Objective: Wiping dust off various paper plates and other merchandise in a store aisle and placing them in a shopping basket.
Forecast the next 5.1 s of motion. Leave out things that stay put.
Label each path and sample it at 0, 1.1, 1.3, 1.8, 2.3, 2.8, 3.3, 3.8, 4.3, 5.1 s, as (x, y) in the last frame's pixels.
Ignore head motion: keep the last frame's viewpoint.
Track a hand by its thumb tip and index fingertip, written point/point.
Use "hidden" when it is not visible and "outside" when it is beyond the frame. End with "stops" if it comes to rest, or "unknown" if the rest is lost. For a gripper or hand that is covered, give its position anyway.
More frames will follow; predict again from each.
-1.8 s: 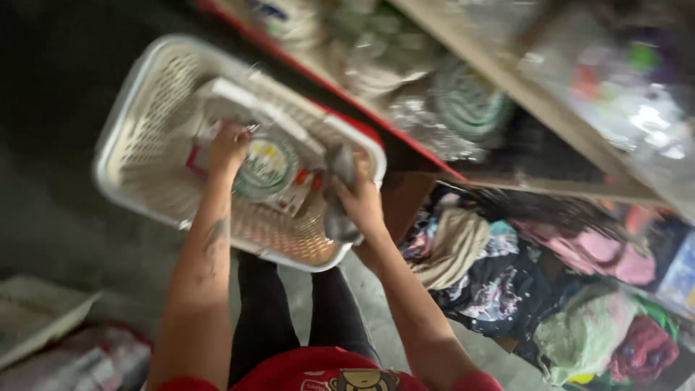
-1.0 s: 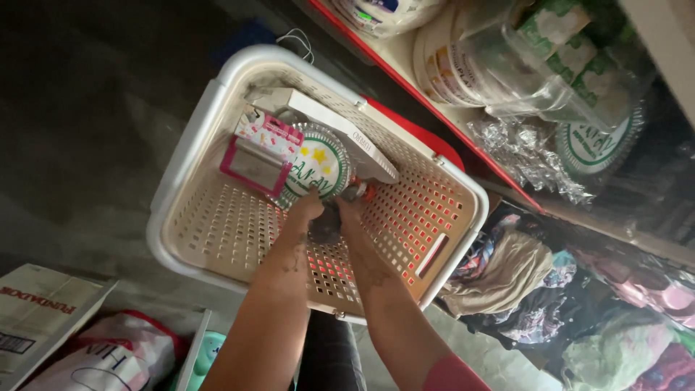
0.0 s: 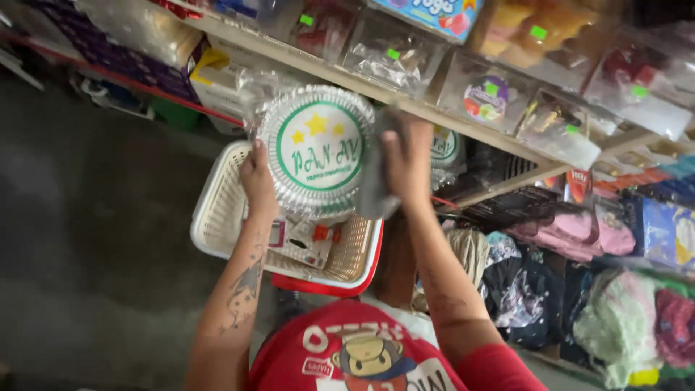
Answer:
gray cleaning cloth: (380, 163) (351, 144) (329, 127) (373, 121) (380, 122) (376, 101) (369, 106) (337, 147) (385, 146) (343, 137)
pack of silver paper plates with green logo: (318, 150) (325, 112) (355, 143) (355, 169) (332, 121) (337, 119) (348, 102) (333, 62) (322, 106) (356, 141)
left hand: (264, 141)/(280, 153) (264, 95)/(282, 101) (295, 112)/(309, 127) (324, 124)/(316, 96) (273, 105)/(289, 115) (278, 97)/(295, 112) (291, 82)/(304, 97) (257, 48)/(285, 74) (263, 73)/(268, 82) (319, 166)/(326, 131)
right hand: (378, 133)/(396, 110) (330, 143)/(342, 112) (302, 131)/(316, 90) (366, 87)/(386, 101) (348, 118)/(381, 85) (339, 104)/(367, 65) (334, 111)/(362, 72) (320, 141)/(336, 107) (375, 126)/(393, 99) (336, 130)/(338, 88)

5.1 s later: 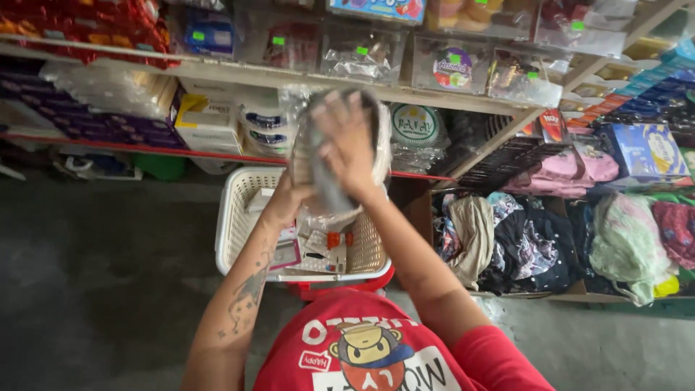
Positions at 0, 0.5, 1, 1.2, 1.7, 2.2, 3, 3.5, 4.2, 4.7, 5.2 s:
gray cleaning cloth: (331, 152) (420, 187) (413, 186) (386, 164) (342, 186) (351, 143) (336, 170) (354, 169) (352, 189) (372, 147) (418, 196)
pack of silver paper plates with green logo: (342, 152) (365, 156) (350, 175) (350, 173) (343, 139) (361, 178) (329, 142) (306, 137) (315, 160) (353, 182) (385, 175)
left hand: (316, 184)/(313, 151) (346, 204)/(376, 189) (303, 168)/(307, 165) (308, 163)/(305, 154) (289, 141)/(298, 144) (325, 149)/(304, 124) (277, 142)/(285, 145) (250, 142)/(264, 145) (285, 167)/(274, 161) (350, 221)/(350, 206) (382, 214)/(391, 206)
right hand: (323, 149)/(314, 112) (389, 156)/(382, 143) (387, 163)/(398, 156) (368, 160)/(389, 129) (337, 180)/(325, 154) (347, 119)/(359, 116) (318, 174)/(318, 143) (365, 146)/(363, 134) (354, 186)/(360, 173) (377, 151)/(378, 147) (417, 186)/(423, 180)

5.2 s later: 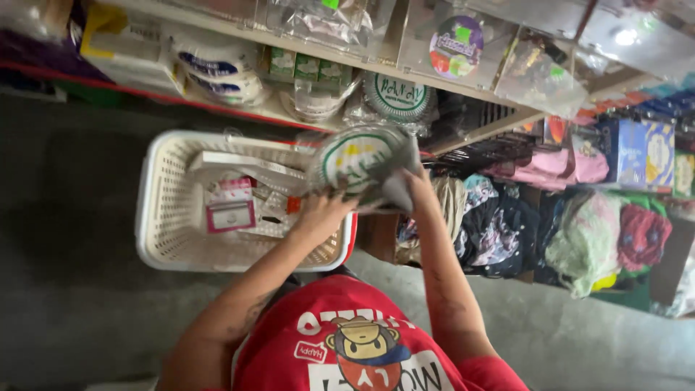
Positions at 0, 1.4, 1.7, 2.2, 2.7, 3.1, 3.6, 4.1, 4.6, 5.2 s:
gray cleaning cloth: (393, 179) (419, 156) (329, 177) (271, 196) (275, 208) (254, 205) (257, 199) (264, 190) (262, 180) (304, 217)
pack of silver paper plates with green logo: (356, 163) (401, 89) stops
pink packaged metal scraper: (230, 205) (230, 205) (230, 205) (237, 198) (248, 208) (245, 190) (248, 175) (243, 197) (220, 192) (264, 217)
left hand: (345, 204)/(357, 197) (366, 144)/(369, 139) (289, 193)/(291, 191) (244, 203)/(230, 204) (244, 206)/(240, 218) (253, 203)/(253, 205) (239, 192)/(257, 199) (208, 189)/(228, 190) (176, 194)/(203, 190) (230, 207)/(238, 212)
right hand: (394, 169)/(403, 161) (429, 140)/(433, 138) (333, 172)/(336, 169) (271, 185)/(283, 181) (269, 195)/(279, 191) (247, 198)/(254, 197) (250, 190)/(253, 171) (261, 177)/(259, 154) (269, 190)/(268, 171) (302, 210)/(303, 207)

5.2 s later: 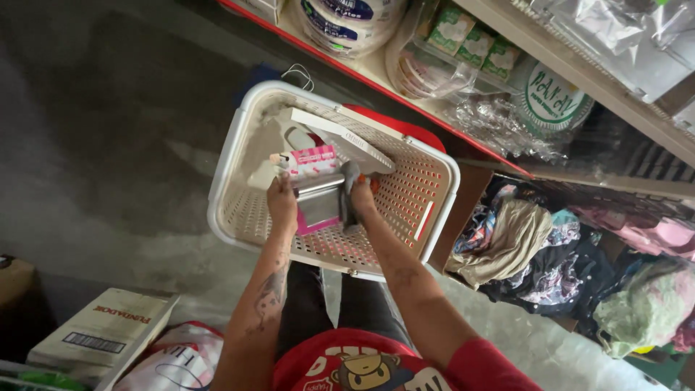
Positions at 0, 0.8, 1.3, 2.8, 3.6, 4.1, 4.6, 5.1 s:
gray cleaning cloth: (350, 195) (412, 245) (511, 231) (359, 211) (368, 198) (422, 208) (441, 166) (345, 181)
pink packaged metal scraper: (316, 189) (352, 185) (526, 155) (559, 112) stops
black-handled utensil on white card: (339, 187) (339, 187) (339, 187) (338, 188) (355, 219) (397, 207) (352, 213) (348, 197)
left hand: (289, 172)/(293, 179) (312, 167)/(315, 176) (492, 159)/(477, 142) (326, 184)/(315, 179) (345, 222)/(343, 212) (339, 178)/(323, 175) (299, 186)/(325, 186) (286, 161)/(330, 157)
right hand: (351, 187)/(352, 184) (408, 224)/(403, 215) (524, 209)/(516, 210) (355, 197)/(362, 184) (364, 184)/(359, 171) (410, 192)/(408, 188) (449, 161)/(467, 144) (314, 239)/(324, 199)

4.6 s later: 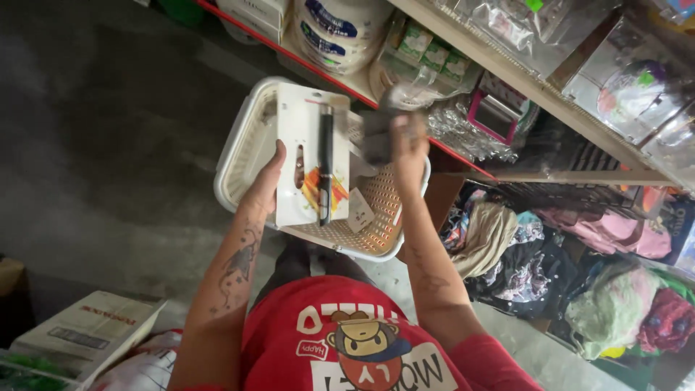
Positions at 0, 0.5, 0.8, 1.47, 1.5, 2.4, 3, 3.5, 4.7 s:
gray cleaning cloth: (386, 128) (308, 135) (298, 122) (338, 180) (348, 184) (342, 99) (435, 230) (490, 187) (352, 194)
black-handled utensil on white card: (313, 155) (307, 135) (295, 120) (276, 112) (280, 114) (329, 127) (413, 153) (492, 135) (498, 108)
left hand: (273, 144)/(295, 151) (261, 118)/(298, 123) (245, 115)/(267, 110) (224, 106)/(260, 109) (234, 105)/(264, 113) (286, 105)/(299, 103) (394, 133)/(395, 153) (455, 139)/(449, 127) (314, 172)/(300, 172)
right hand: (389, 121)/(405, 112) (283, 182)/(291, 150) (287, 163)/(288, 136) (359, 176)/(354, 158) (365, 168)/(363, 149) (323, 127)/(328, 95) (425, 204)/(424, 192) (498, 159)/(503, 167) (341, 180)/(345, 174)

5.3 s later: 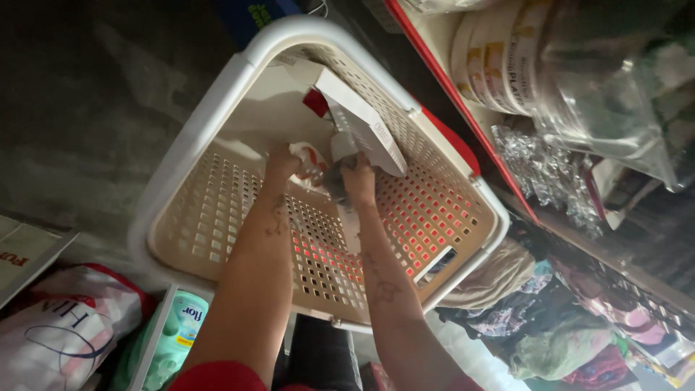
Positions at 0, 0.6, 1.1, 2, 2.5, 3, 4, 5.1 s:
gray cleaning cloth: (339, 181) (329, 200) (393, 183) (574, 237) (504, 295) (361, 230) (304, 299) (426, 356)
white and red jar opener: (309, 165) (308, 214) (342, 245) (588, 200) (602, 206) stops
white spatula with wooden handle and card: (346, 185) (346, 185) (346, 185) (346, 185) (346, 185) (336, 201) (333, 220) (508, 277)
left hand: (300, 162)/(294, 149) (310, 234)/(312, 179) (324, 256)/(308, 207) (568, 221)/(583, 187) (425, 211)/(424, 208) (342, 189)/(333, 176) (313, 250)/(301, 224) (488, 301)/(491, 293)
right hand: (343, 167)/(352, 159) (353, 161)/(348, 162) (396, 181)/(414, 174) (607, 210)/(602, 210) (498, 276)/(506, 269) (351, 214)/(354, 212) (284, 320)/(284, 299) (442, 345)/(448, 319)

